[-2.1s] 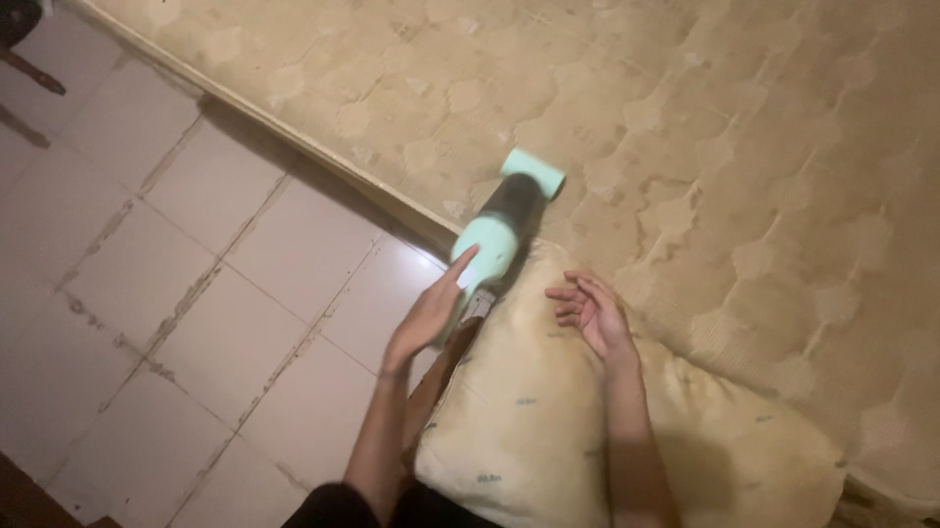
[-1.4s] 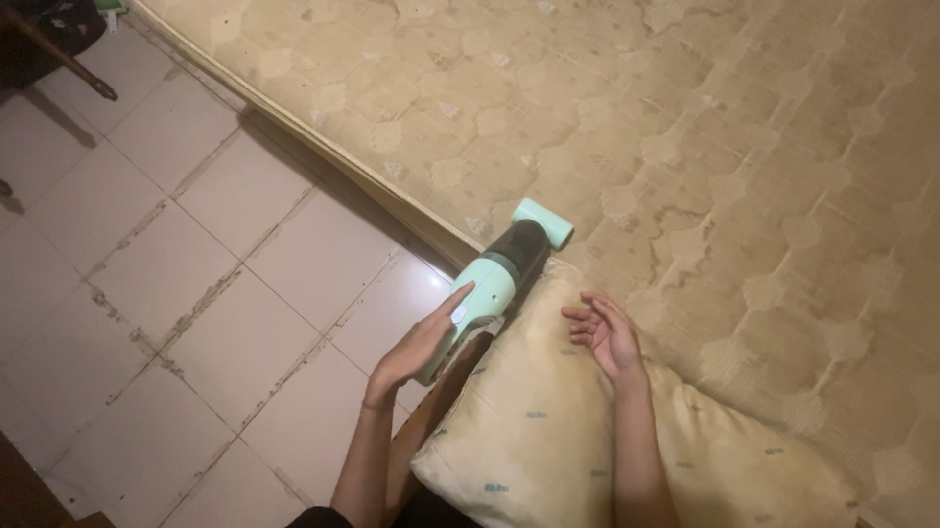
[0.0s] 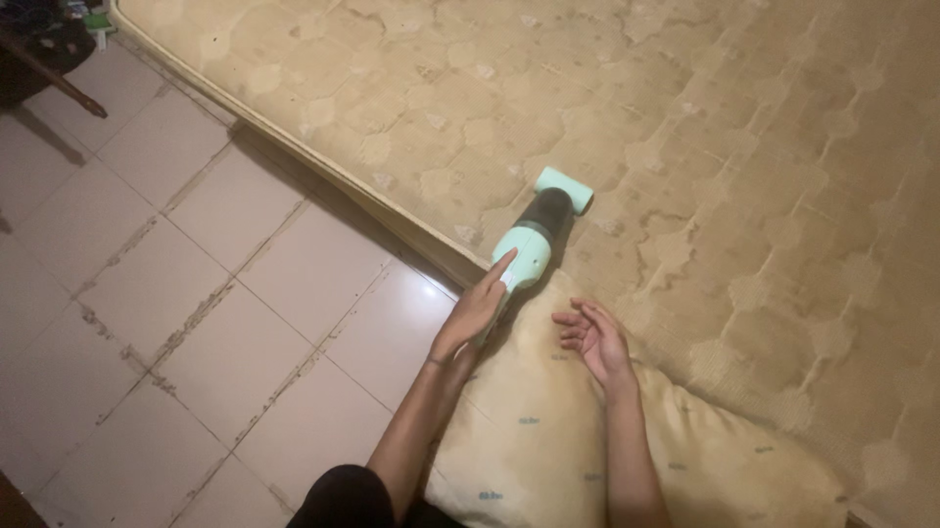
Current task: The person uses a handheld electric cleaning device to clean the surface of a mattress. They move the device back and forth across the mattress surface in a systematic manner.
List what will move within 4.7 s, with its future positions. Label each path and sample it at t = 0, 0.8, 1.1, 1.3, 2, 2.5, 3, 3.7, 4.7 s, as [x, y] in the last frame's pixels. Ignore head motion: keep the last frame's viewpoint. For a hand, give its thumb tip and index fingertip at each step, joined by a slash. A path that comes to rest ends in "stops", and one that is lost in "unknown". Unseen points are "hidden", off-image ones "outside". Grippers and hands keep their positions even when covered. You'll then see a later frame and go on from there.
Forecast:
mint green handheld vacuum cleaner: [527, 245] [476, 279] [509, 259] [512, 260] [507, 261] [568, 197] [499, 275] [582, 222] [512, 277]
left hand: [501, 282]/[513, 250] [433, 313]/[454, 283] [481, 298]/[494, 262] [481, 306]/[493, 272] [473, 301]/[490, 266] [549, 227]/[555, 199] [462, 318]/[475, 281] [557, 255]/[571, 225] [479, 316]/[479, 314]

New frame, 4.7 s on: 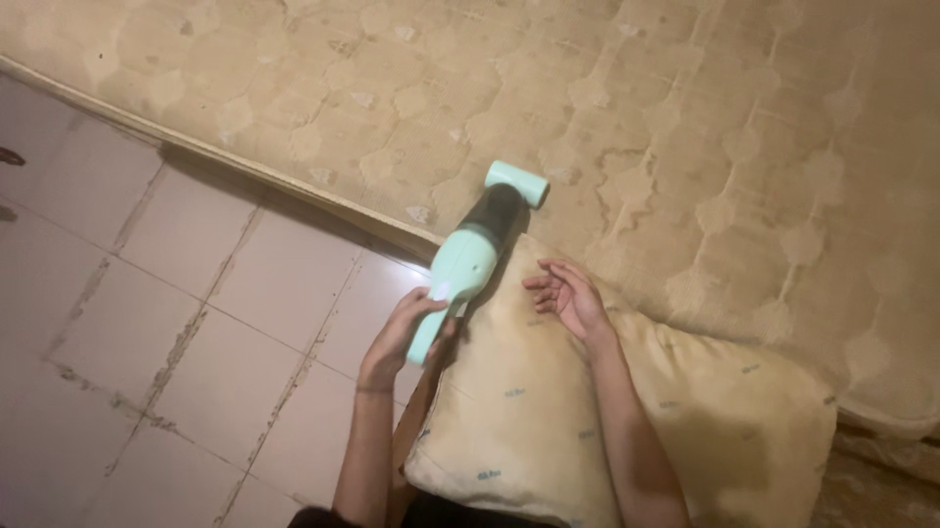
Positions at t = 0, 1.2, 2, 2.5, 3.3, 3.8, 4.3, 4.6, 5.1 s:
mint green handheld vacuum cleaner: [468, 252] [452, 275] [457, 273] [471, 228] [437, 264] [466, 228] [431, 272] [472, 201] [447, 245]
left hand: [441, 300]/[444, 297] [431, 316]/[435, 346] [428, 331]/[449, 344] [452, 266]/[467, 293] [420, 301]/[429, 334] [452, 267]/[460, 287] [407, 315]/[420, 330] [461, 241]/[430, 211] [430, 290]/[422, 256]

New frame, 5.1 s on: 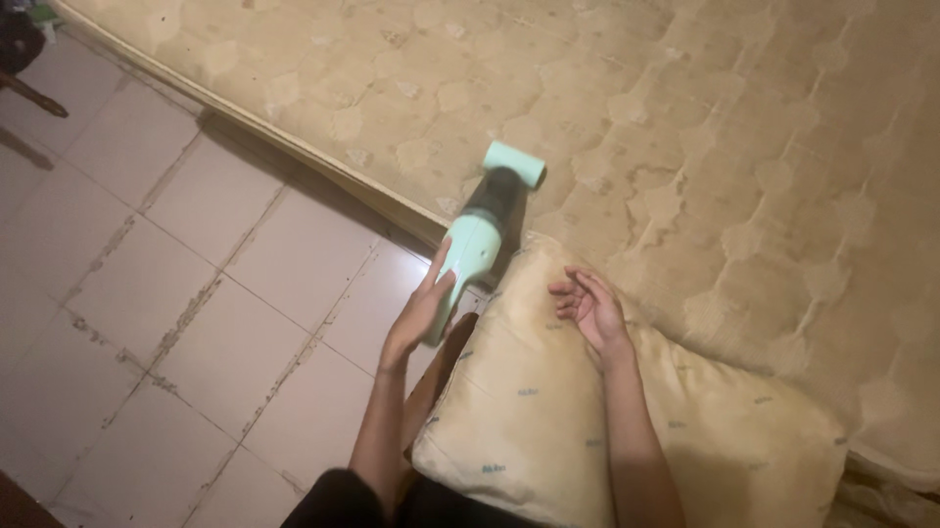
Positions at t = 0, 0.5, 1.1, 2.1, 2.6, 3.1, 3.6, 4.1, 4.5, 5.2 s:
mint green handheld vacuum cleaner: [474, 235] [510, 205] [486, 243] [481, 263] [524, 207] [481, 265] [529, 217] [494, 255] [527, 222] [494, 257]
left hand: [453, 276]/[448, 242] [493, 236]/[487, 204] [458, 282]/[454, 250] [456, 308]/[452, 264] [514, 242]/[501, 202] [452, 311]/[447, 266] [517, 256]/[506, 217] [474, 293]/[464, 252] [512, 255]/[501, 218] [476, 294]/[466, 255]

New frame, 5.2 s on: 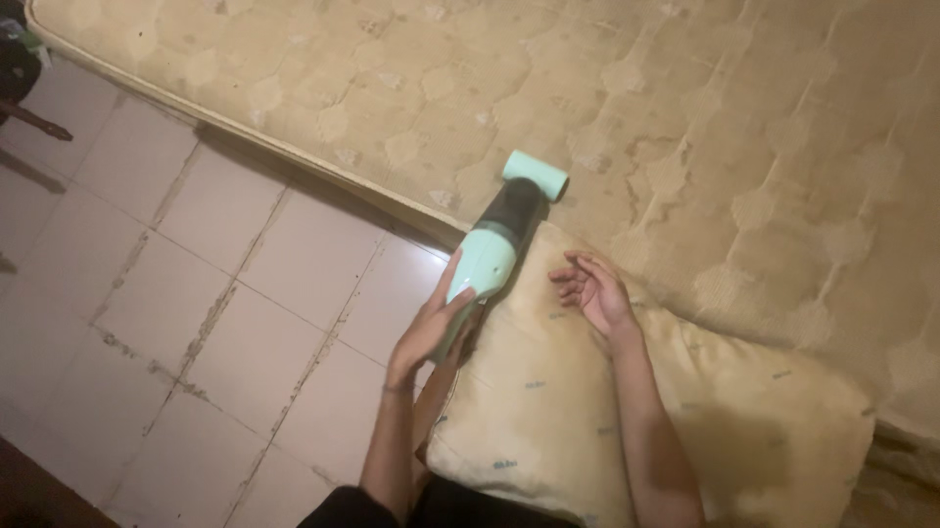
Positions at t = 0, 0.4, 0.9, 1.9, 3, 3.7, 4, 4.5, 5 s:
mint green handheld vacuum cleaner: [489, 251] [558, 165] [609, 221] [601, 102] [621, 76] [653, 255] [655, 272] [645, 89] [678, 229]
left hand: [473, 291]/[460, 251] [545, 202]/[522, 172] [628, 269]/[594, 235] [565, 245]/[551, 217] [583, 229]/[548, 180] [583, 229]/[548, 180] unknown
right hand: [586, 262]/[568, 259] [559, 263]/[568, 242] [623, 316]/[656, 289] [611, 163]/[619, 134] [633, 131]/[640, 107] [664, 333]/[675, 309] [658, 349]/[674, 326] [653, 141]/[664, 116] [704, 301]/[719, 275]

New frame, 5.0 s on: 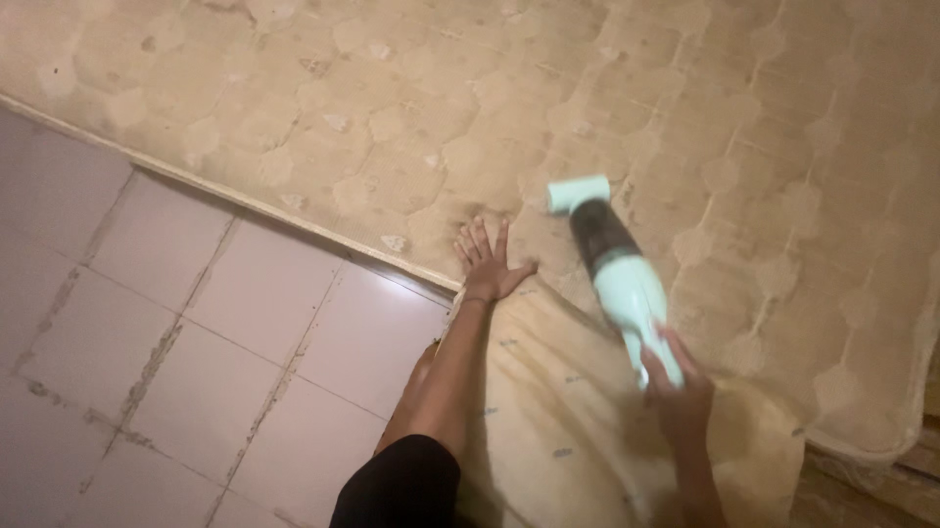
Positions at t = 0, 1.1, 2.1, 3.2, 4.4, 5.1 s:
mint green handheld vacuum cleaner: [624, 279] [612, 189] [610, 180] [610, 176] [627, 172] [595, 297]
right hand: [650, 351]/[663, 324] [618, 247]/[629, 224] [601, 243]/[631, 221] [601, 201]/[586, 221] [625, 193]/[597, 220] [600, 346]/[563, 353]

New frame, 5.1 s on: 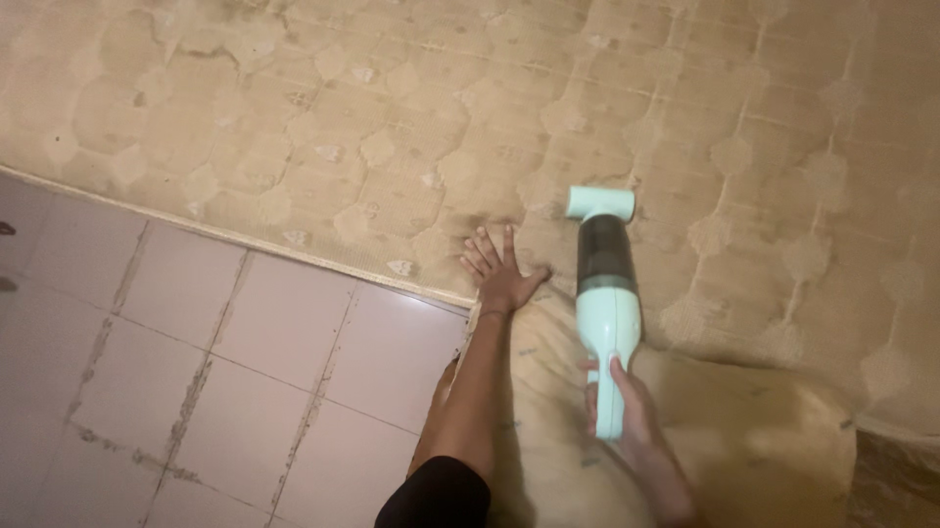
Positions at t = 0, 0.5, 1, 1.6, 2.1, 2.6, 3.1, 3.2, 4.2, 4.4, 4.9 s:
mint green handheld vacuum cleaner: [607, 307] [591, 169] [579, 308] [571, 176] [580, 267] [641, 368] [561, 301] [572, 310] [585, 307] [629, 347] [627, 336]
left hand: [550, 272]/[504, 226] [549, 273]/[502, 225] [550, 272]/[502, 228] [550, 275]/[502, 228] [549, 279]/[503, 230] [515, 312]/[503, 304] [532, 326]/[523, 300] [532, 328]/[522, 305] [536, 324]/[526, 303] [536, 322]/[526, 302] [539, 316]/[527, 297]
right hand: [618, 358]/[581, 367] [592, 200]/[568, 223] [588, 358]/[566, 381] [575, 208]/[557, 236] [597, 312]/[585, 338] [676, 420]/[671, 448] [583, 343]/[575, 354] [601, 359]/[593, 366] [616, 349]/[616, 376] [661, 396]/[654, 424] [658, 389]/[642, 406]

